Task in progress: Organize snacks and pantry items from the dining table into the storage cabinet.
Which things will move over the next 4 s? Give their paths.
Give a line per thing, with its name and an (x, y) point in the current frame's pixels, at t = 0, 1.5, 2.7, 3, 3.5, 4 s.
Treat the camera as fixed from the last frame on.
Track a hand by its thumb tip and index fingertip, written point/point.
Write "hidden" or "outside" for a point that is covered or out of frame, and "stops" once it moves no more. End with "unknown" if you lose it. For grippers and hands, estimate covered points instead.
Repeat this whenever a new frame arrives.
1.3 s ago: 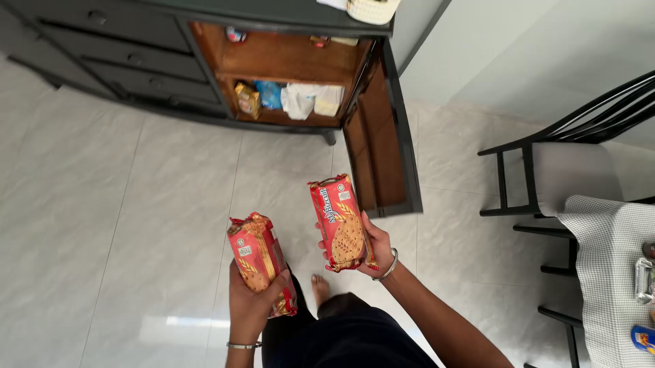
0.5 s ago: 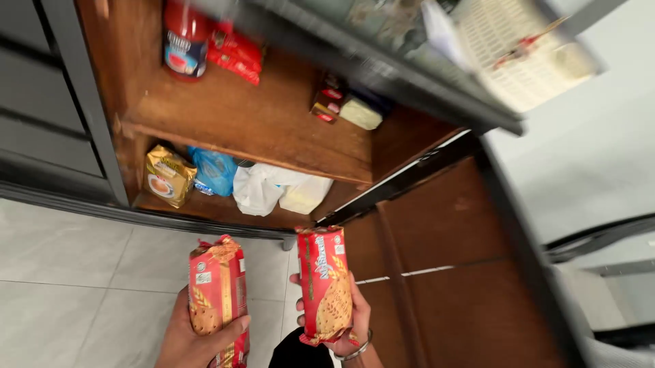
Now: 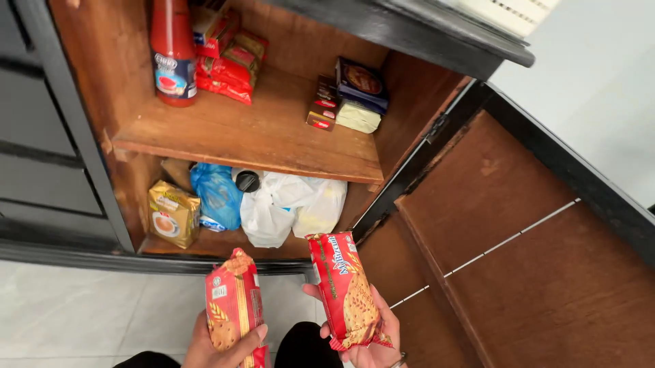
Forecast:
red biscuit packet: (235, 305) hidden hidden hidden (268, 71) (268, 71)
red biscuit packet: (346, 290) (307, 83) (304, 87) (300, 94) (300, 76) (300, 76)
left hand: (259, 327)/(239, 303) (284, 76)/(280, 56) (287, 85)/(284, 83) (285, 87)/(281, 78) (261, 168)/(230, 139) (258, 164)/(236, 135)
right hand: (374, 285)/(330, 266) (326, 87)/(314, 89) (314, 102)/(315, 86) (309, 109)/(313, 98) (288, 168)/(298, 139) (291, 171)/(295, 140)

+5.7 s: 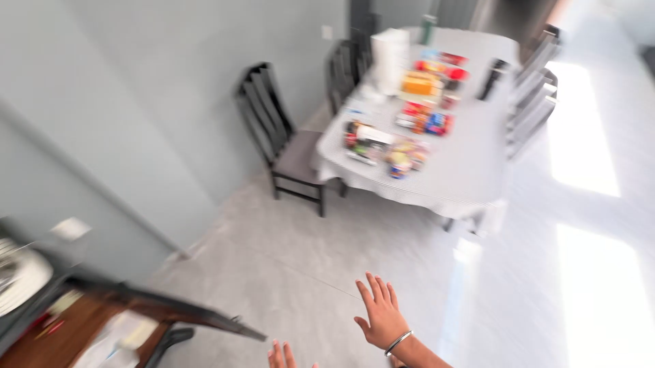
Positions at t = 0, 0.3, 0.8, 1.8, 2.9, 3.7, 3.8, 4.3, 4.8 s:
orange snack boxes: (420, 120) (420, 120) (420, 120) (420, 120) (417, 120) (425, 128) (427, 128) (400, 137) (333, 247)
right hand: (356, 317)/(358, 280) (441, 299)/(447, 265) (464, 235)/(471, 209) (442, 155)/(452, 145) (448, 152)/(453, 151) (431, 139)/(422, 151) (430, 136)/(421, 148) (403, 147)/(393, 152) (337, 246)/(324, 269)

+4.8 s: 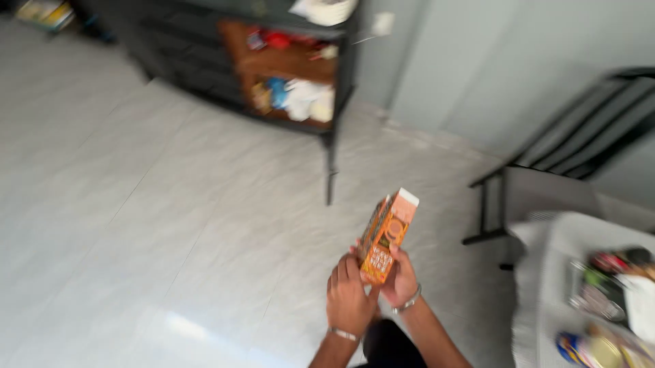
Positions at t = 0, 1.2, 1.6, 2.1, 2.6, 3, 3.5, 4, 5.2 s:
orange snack boxes: (387, 236) (256, 73) (282, 69) (300, 70) (314, 38) (326, 35) (325, 31) (324, 34) hidden
left hand: (377, 284)/(356, 255) (252, 97)/(241, 82) (279, 92)/(271, 79) (299, 90)/(292, 77) (319, 47)/(315, 41) (331, 40)/(323, 29) (328, 36)/(324, 33) (324, 41)/(320, 38) (264, 93)/(263, 86)
right hand: (393, 244)/(367, 233) (265, 84)/(258, 91) (288, 79)/(283, 83) (309, 75)/(305, 76) (321, 35)/(319, 40) (324, 59)/(328, 57) (322, 64)/(326, 60) (312, 65)/(315, 62) (282, 55)/(282, 53)

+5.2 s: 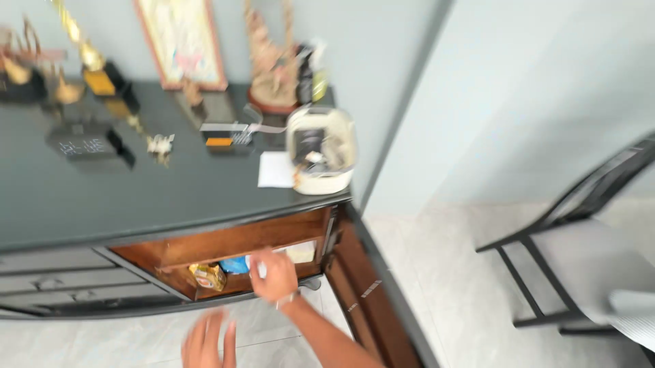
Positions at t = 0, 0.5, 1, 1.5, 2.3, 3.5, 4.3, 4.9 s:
right hand: (255, 267)/(254, 265) outside outside outside outside outside outside outside

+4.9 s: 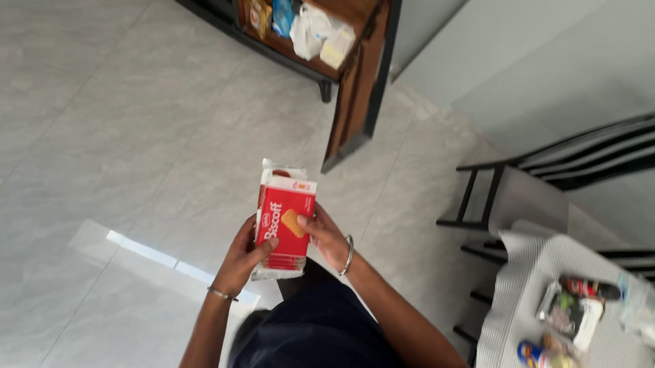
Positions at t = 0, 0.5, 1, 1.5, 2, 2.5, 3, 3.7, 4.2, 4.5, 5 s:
red and white Biscoff packs: (286, 222) (268, 80) (303, 40) (350, 5) outside outside outside outside outside outside hidden
left hand: (275, 241)/(271, 215) (258, 99)/(255, 86) (287, 50)/(289, 38) (306, 19)/(301, 1) (311, 14)/outside (308, 9)/outside (300, 5)/outside stops
right hand: (302, 219)/(295, 200) (267, 99)/(276, 92) (294, 52)/(305, 49) (352, 13)/(352, 12) outside outside outside outside outside outside (327, 57)/(331, 43)

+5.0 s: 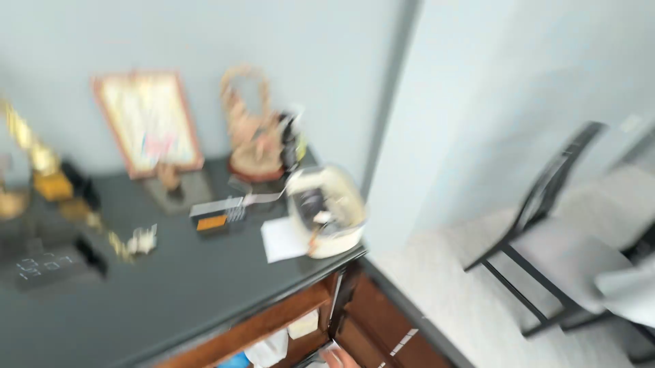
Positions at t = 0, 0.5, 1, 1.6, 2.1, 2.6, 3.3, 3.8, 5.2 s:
right hand: (321, 348)/(314, 333) outside outside outside outside outside outside outside outside

